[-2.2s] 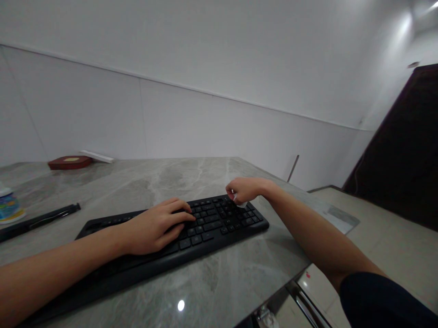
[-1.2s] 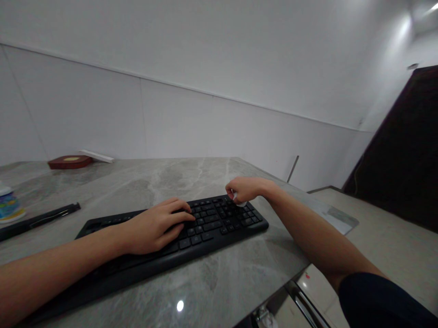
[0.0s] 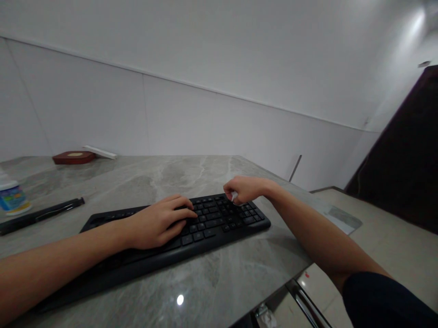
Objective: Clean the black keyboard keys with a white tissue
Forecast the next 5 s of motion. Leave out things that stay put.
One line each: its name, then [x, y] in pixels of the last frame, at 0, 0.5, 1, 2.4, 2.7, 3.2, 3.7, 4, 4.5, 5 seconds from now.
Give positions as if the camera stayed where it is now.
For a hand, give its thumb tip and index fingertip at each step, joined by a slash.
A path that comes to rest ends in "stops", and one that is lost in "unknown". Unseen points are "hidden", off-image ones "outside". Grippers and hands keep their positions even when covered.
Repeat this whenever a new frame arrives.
white tissue: [235, 197] [241, 195] [242, 197] [239, 194] [243, 197] [242, 196] [243, 192] [246, 195] [247, 198] [235, 195]
right hand: [238, 202]/[231, 201] [246, 200]/[239, 199] [249, 201]/[241, 201] [245, 200]/[237, 197] [249, 202]/[243, 199] [247, 200]/[240, 197] [249, 198]/[243, 195] [253, 200]/[248, 198] [253, 203]/[248, 199] [239, 201]/[234, 198]

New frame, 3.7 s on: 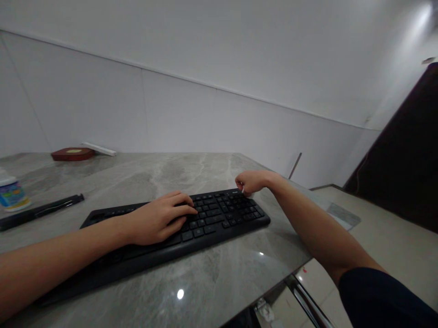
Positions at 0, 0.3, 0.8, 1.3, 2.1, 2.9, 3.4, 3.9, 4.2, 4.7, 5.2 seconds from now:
white tissue: [243, 190] [246, 193] [247, 196] [235, 192] [234, 192] [232, 194] [237, 192] [237, 192] [237, 190] [239, 192] [241, 191]
right hand: [249, 195]/[243, 192] [253, 197]/[248, 195] [253, 200]/[248, 196] [239, 198]/[234, 195] [238, 197]/[233, 197] [233, 201]/[231, 198] [238, 197]/[234, 196] [239, 198]/[234, 196] [240, 195]/[235, 194] [242, 199]/[237, 196] [244, 198]/[239, 194]

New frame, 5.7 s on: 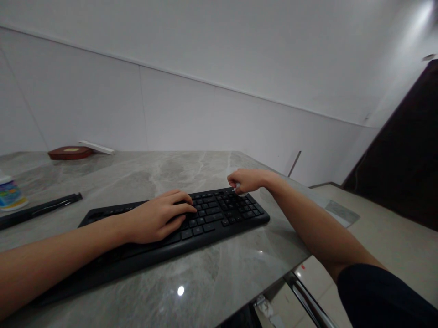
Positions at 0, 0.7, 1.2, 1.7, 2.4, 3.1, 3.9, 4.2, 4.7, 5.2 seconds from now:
white tissue: [237, 187] [243, 190] [241, 188] [242, 188] [249, 194] [250, 191] [237, 190] [229, 192] [226, 195] [222, 196]
right hand: [241, 192]/[236, 190] [247, 197]/[242, 193] [246, 194]/[242, 191] [247, 194]/[242, 191] [255, 204]/[247, 197] [254, 197]/[247, 193] [239, 196]/[235, 192] [230, 200]/[226, 195] [227, 196]/[219, 197] [224, 200]/[219, 198]

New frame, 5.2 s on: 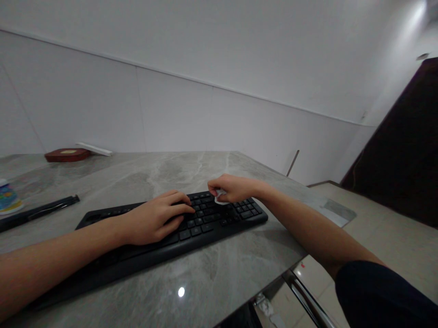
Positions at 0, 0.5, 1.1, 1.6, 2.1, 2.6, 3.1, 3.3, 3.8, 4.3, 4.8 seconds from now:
white tissue: [220, 197] [227, 208] [218, 199] [244, 198] [232, 190] [228, 195] [224, 193] [219, 192] [139, 172] [86, 205] [81, 226]
left hand: [183, 218]/[197, 216] [183, 218]/[197, 216] [183, 217]/[197, 217] [183, 217]/[197, 216] [183, 218]/[198, 216] [183, 218]/[197, 217] [183, 218]/[199, 217] [181, 215]/[194, 212] [136, 180]/[137, 172] [82, 208]/[84, 205] [69, 235]/[67, 239]
right hand: [222, 200]/[218, 199] [225, 204]/[226, 199] [219, 199]/[224, 196] [243, 195]/[240, 196] [234, 196]/[232, 195] [224, 199]/[224, 199] [221, 201]/[217, 198] [212, 194]/[212, 193] [128, 170]/[131, 155] [80, 211]/[83, 206] [79, 232]/[73, 226]

